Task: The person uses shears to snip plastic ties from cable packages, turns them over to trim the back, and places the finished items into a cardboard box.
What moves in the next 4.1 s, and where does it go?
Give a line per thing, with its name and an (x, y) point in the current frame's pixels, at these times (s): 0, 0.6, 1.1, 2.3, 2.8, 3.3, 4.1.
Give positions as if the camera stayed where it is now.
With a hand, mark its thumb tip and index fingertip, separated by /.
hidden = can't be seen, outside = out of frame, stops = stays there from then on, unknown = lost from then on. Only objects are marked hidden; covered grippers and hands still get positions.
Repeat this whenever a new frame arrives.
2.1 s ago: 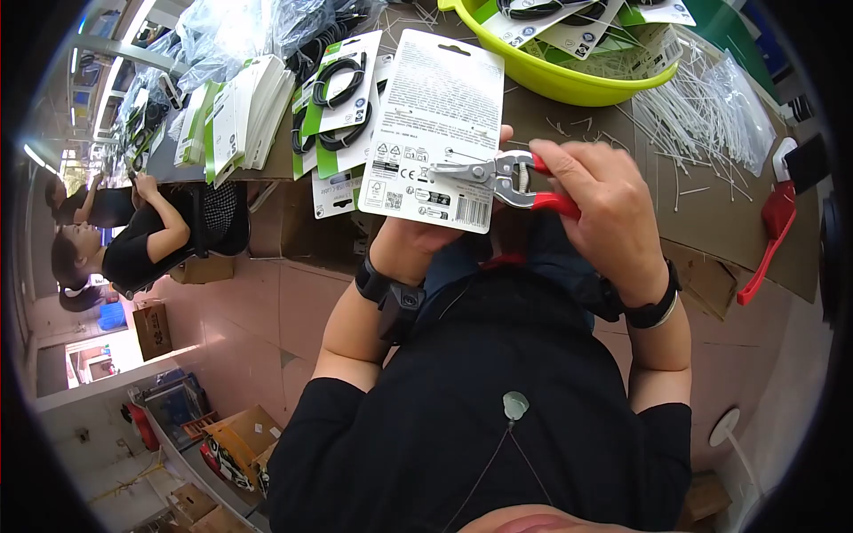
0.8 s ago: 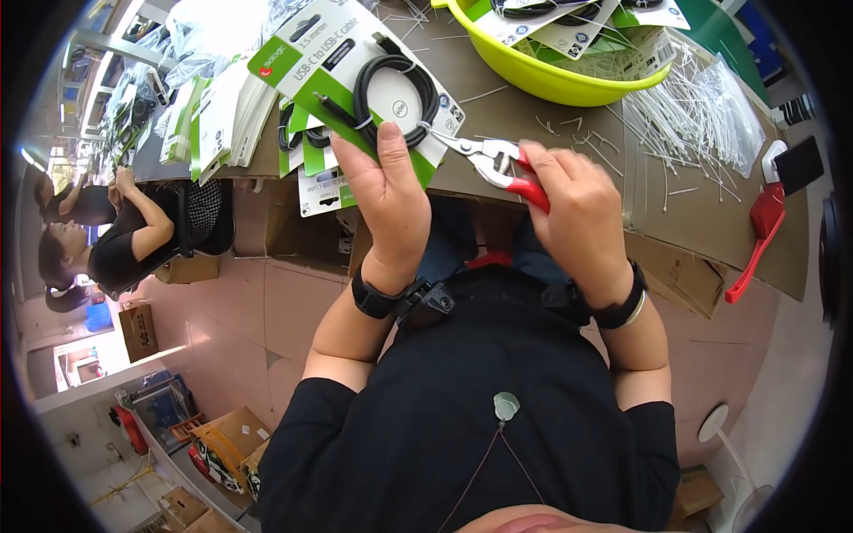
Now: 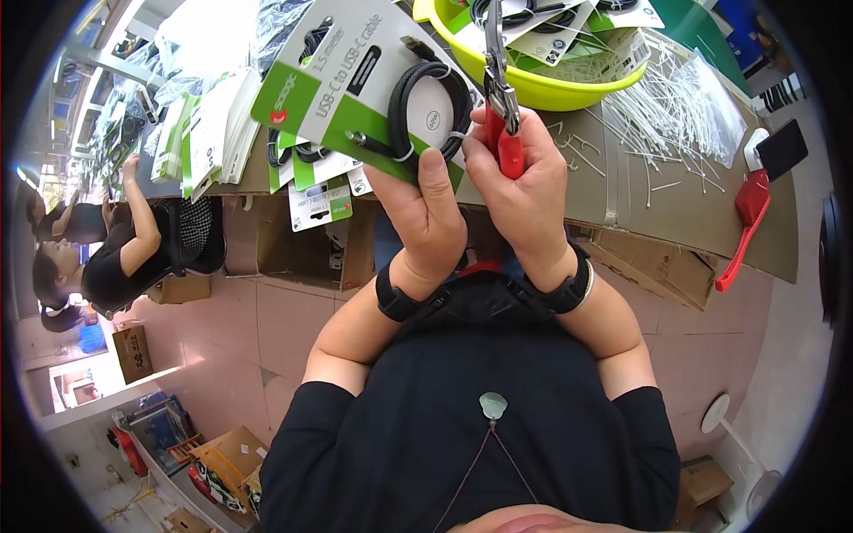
red-handled shears: (501, 96) (479, 104) (625, 128) (552, 157) (532, 167) (527, 144) (507, 178)
green-white USB cable package: (373, 96) (358, 91) (341, 66) stops
green-white USB cable package: (520, 17) (520, 17) (520, 17) (407, 125) (423, 141) (448, 143) (424, 138)
left hand: (430, 151)/(394, 108) (416, 150)/(369, 116) (334, 33)/(299, 20) (390, 114)/(471, 117) (385, 136)/(479, 145) (413, 142)/(502, 163) (386, 126)/(471, 114)
right hand: (467, 137)/(477, 113) (455, 148)/(462, 124) (586, 144)/(601, 123) (584, 195)/(587, 133) (575, 193)/(569, 139) (576, 164)/(570, 110) (559, 185)/(545, 136)

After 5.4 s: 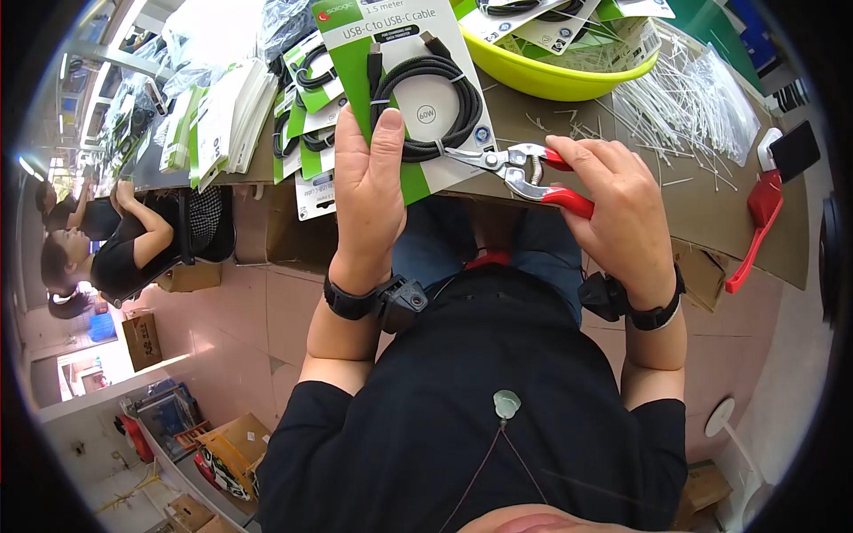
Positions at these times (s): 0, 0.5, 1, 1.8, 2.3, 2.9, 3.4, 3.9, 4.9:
red-handled shears: (520, 169) (525, 169) (512, 160) (531, 164) (533, 167) (528, 161) (539, 153) (440, 124) (449, 120)
green-white USB cable package: (407, 91) (399, 86) (385, 87) (421, 92) (433, 97) (410, 80) (403, 88) (403, 69) (408, 64)
left hand: (388, 110)/(392, 83) (376, 102)/(382, 77) (376, 112)/(376, 86) (402, 110)/(409, 80) (409, 110)/(421, 83) (411, 124)/(397, 93) (381, 103)/(389, 77) (406, 118)/(407, 86) (413, 117)/(408, 86)
right hand: (571, 195)/(557, 140) (554, 197)/(542, 149) (556, 184)/(551, 141) (588, 180)/(566, 127) (595, 175)/(566, 121) (578, 186)/(555, 132) (552, 184)/(538, 135) (489, 147)/(487, 105) (485, 141)/(486, 107)

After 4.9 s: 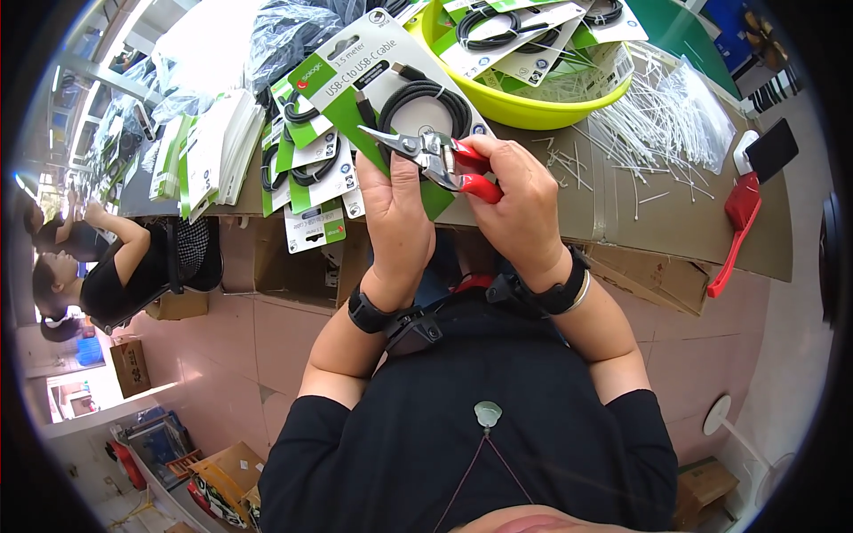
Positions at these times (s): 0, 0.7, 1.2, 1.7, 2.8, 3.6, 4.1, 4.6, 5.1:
red-handled shears: (432, 156) (572, 148) (556, 153) (547, 164) (494, 153) (484, 194) (541, 162) (500, 189) (422, 185)
green-white USB cable package: (393, 104) (313, 121) stops
green-white USB cable package: (493, 32) (493, 32) (496, 21) (366, 115) (440, 157) (407, 151) (403, 133) (400, 119) (408, 109)
left hand: (397, 153)/(392, 123) (334, 59)/(300, 38) (471, 2)/(446, 5) (353, 117)/(431, 119) (414, 169)/(490, 184) (384, 147)/(459, 137) (367, 142)/(378, 113) (407, 168)/(382, 130) (406, 167)/(406, 133)
right hand: (466, 174)/(466, 142) (551, 160)/(569, 141) (547, 164)/(566, 141) (549, 187)/(561, 144) (542, 172)/(538, 119) (536, 202)/(520, 158) (563, 197)/(564, 143) (551, 205)/(536, 157) (468, 197)/(467, 161)

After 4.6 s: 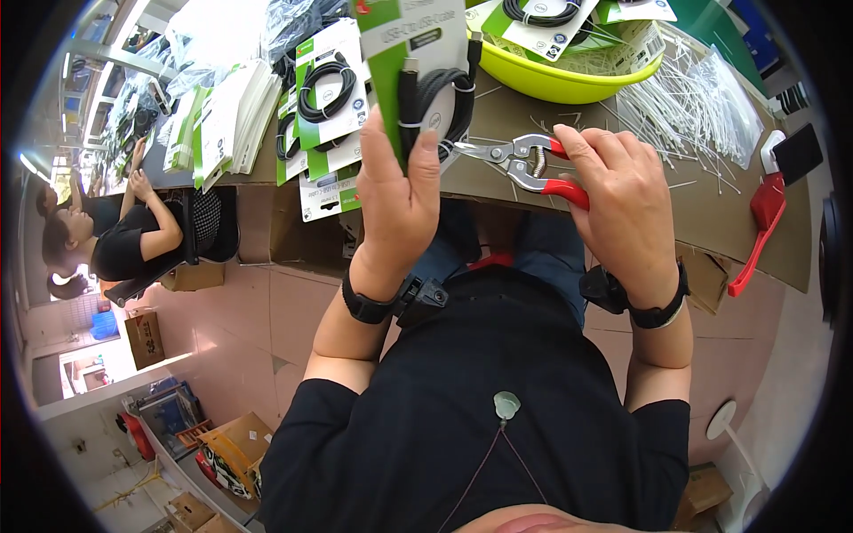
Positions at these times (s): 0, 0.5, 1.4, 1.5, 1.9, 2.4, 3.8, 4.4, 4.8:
red-handled shears: (524, 161) (442, 152) (549, 134) (557, 136) (570, 135) (541, 152) (516, 145) (603, 121) (558, 126)
green-white USB cable package: (420, 83) (429, 74) (448, 137) stops
green-white USB cable package: hidden outside outside outside (338, 65) (420, 146) (456, 168) (470, 145) (456, 136)
left hand: (426, 133)/(401, 94) (425, 133)/(427, 99) outside/(384, 2) outside (340, 35)/(409, 29) (391, 111)/(488, 121) (433, 136)/(508, 157) (430, 123)/(460, 106) (444, 138)/(443, 105)
right hand: (577, 183)/(563, 130) (490, 167)/(490, 129) (562, 161)/(576, 122) (563, 163)/(578, 123) (568, 164)/(580, 123) (588, 181)/(580, 124) (570, 161)/(554, 103) (607, 162)/(607, 97) (608, 164)/(599, 104)

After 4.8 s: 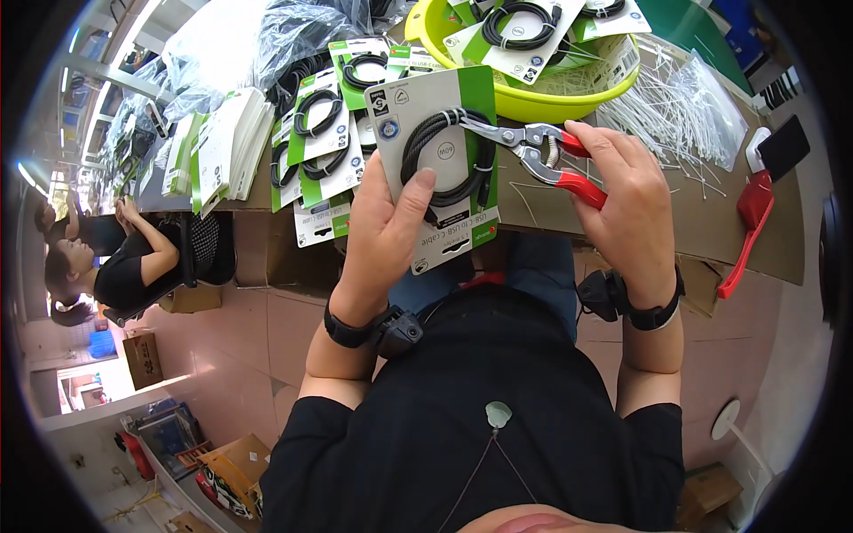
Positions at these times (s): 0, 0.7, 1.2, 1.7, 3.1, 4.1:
red-handled shears: (536, 149) (486, 127) (615, 155) (573, 175) (554, 157) (533, 153)
green-white USB cable package: (437, 167) (474, 184) (355, 130) stops
green-white USB cable package: (522, 29) (522, 29) (522, 29) (514, 26) (425, 151) (431, 148)
left hand: (427, 168)/(426, 136) (467, 198)/(454, 159) (396, 46)/(363, 18) (484, 12)/(447, 9) (393, 144)/(490, 154) (416, 143)/(497, 150)
right hand: (586, 182)/(574, 125) (513, 153)/(523, 104) (583, 173)/(603, 144) (570, 187)/(590, 154) (580, 188)/(574, 140) (570, 174)/(557, 121)

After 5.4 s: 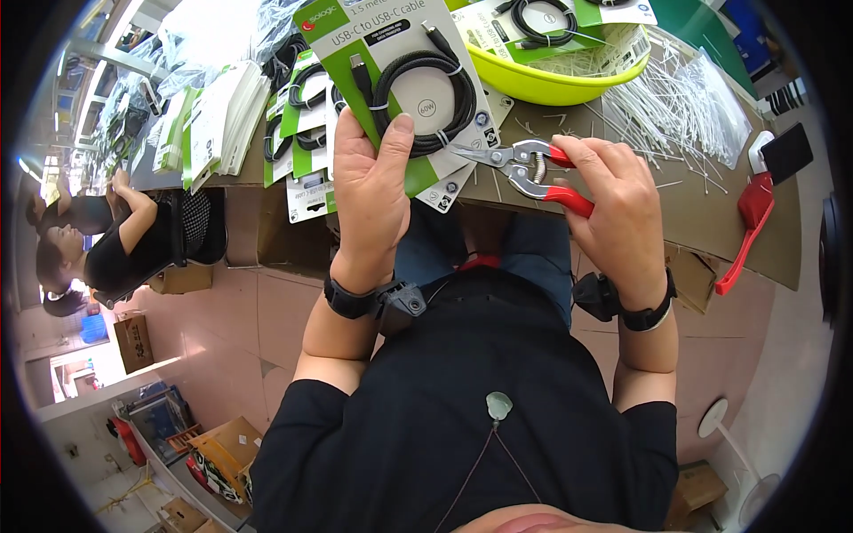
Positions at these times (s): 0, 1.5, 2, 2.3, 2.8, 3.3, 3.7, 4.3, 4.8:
red-handled shears: (526, 167) (622, 137) (609, 142) (599, 146) (578, 154) (526, 186) (523, 191) (528, 149) (497, 169)
green-white USB cable package: (400, 91) (320, 80) stops
green-white USB cable package: hidden hidden hidden hidden (389, 168) (406, 181) (408, 187) (429, 194) (434, 192)
left hand: (402, 115)/(396, 86) (423, 3)/outside outside unknown
right hand: (571, 189)/(562, 138) (598, 132)/(611, 117) (602, 129)/(611, 115) (591, 129)/(604, 113) (582, 176)/(594, 134) (570, 201)/(567, 157) (570, 201)/(564, 159) (574, 173)/(568, 119) (553, 176)/(539, 124)

